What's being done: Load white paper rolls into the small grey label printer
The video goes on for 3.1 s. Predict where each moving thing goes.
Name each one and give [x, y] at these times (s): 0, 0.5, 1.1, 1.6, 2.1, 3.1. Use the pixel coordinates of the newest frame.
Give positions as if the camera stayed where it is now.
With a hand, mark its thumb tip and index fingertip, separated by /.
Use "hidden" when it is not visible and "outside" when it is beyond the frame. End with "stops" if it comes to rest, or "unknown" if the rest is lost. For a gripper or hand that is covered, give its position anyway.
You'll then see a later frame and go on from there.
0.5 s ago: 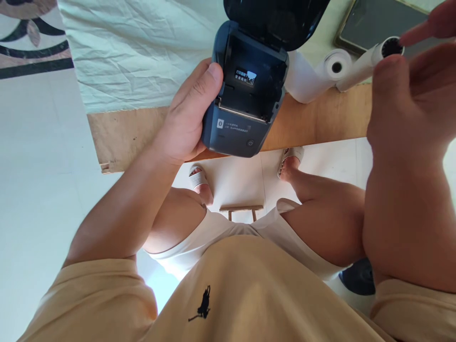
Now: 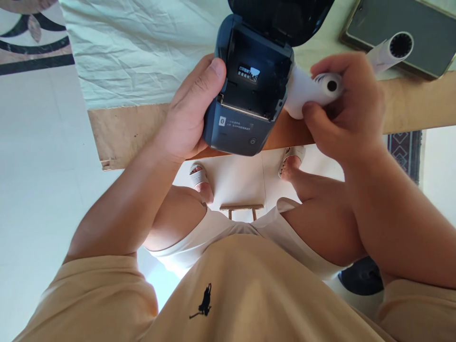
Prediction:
small grey label printer: hidden hidden [251, 83] [251, 83] [240, 100] [246, 87]
white paper roll with narrow core: [317, 91] [316, 95] [319, 95] [295, 85] [258, 70] [244, 100]
right hand: [309, 115]/[310, 78] [312, 120]/[311, 75] [310, 116]/[317, 71] unknown

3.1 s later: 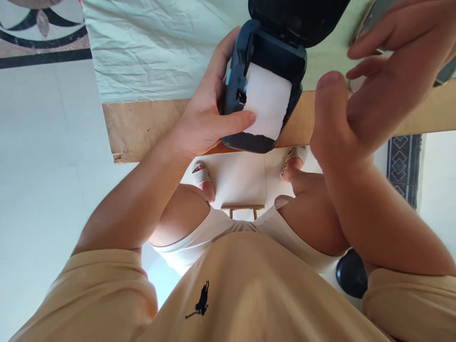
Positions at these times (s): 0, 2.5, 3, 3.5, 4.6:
white paper roll with narrow core: [267, 95] hidden hidden [267, 89] [374, 60]
right hand: [325, 85]/[328, 64] [268, 112]/[295, 40] [267, 113]/[293, 40] [378, 38]/outside [389, 58]/[359, 50]

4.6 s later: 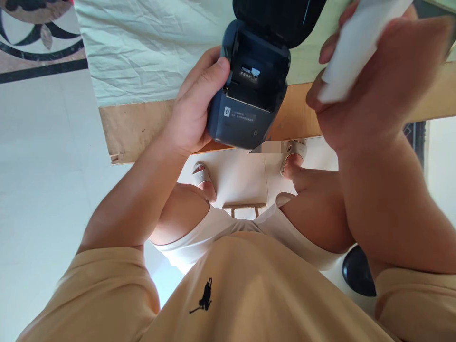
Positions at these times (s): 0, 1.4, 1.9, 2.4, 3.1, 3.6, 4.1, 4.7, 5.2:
small grey label printer: [252, 81] [253, 81] [254, 81] [246, 86] [242, 87] [252, 84] [256, 86] [255, 88] [253, 74]
white paper roll with narrow core: [356, 48] [313, 66] stops
white paper roll with wide black core: hidden [371, 54] [370, 51] [286, 59] [248, 88] [254, 93] hidden hidden hidden
left hand: [227, 53]/[255, 57] [228, 54]/[253, 59] [230, 53]/[254, 58] [228, 56]/[254, 58] [232, 62]/[249, 70] [246, 107]/[253, 28] [244, 115]/[250, 32] [247, 83]/[248, 71] [230, 61]/[255, 52]
right hand: [369, 44]/[343, 39] [347, 86]/[379, 18] [345, 67]/[370, 10] [283, 86]/[271, 26] [260, 109]/[255, 101] [273, 117]/[267, 92] unknown

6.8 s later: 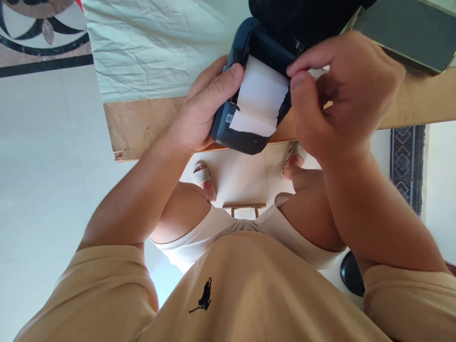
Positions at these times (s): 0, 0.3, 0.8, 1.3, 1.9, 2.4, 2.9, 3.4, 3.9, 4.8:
small grey label printer: [259, 84] [254, 91] [254, 94] [258, 93] stops
white paper roll with narrow core: [320, 67] [320, 67] [320, 67] [320, 67] [320, 67] [320, 67] [317, 89] [314, 94] [315, 97] [320, 94]
white paper roll with wide black core: [262, 91] [259, 100] hidden hidden [381, 58] stops
left hand: [243, 59]/[248, 84] [250, 60]/[247, 89] [243, 66]/[258, 57] stops
right hand: [306, 71]/[285, 79] [278, 97]/[275, 80] unknown

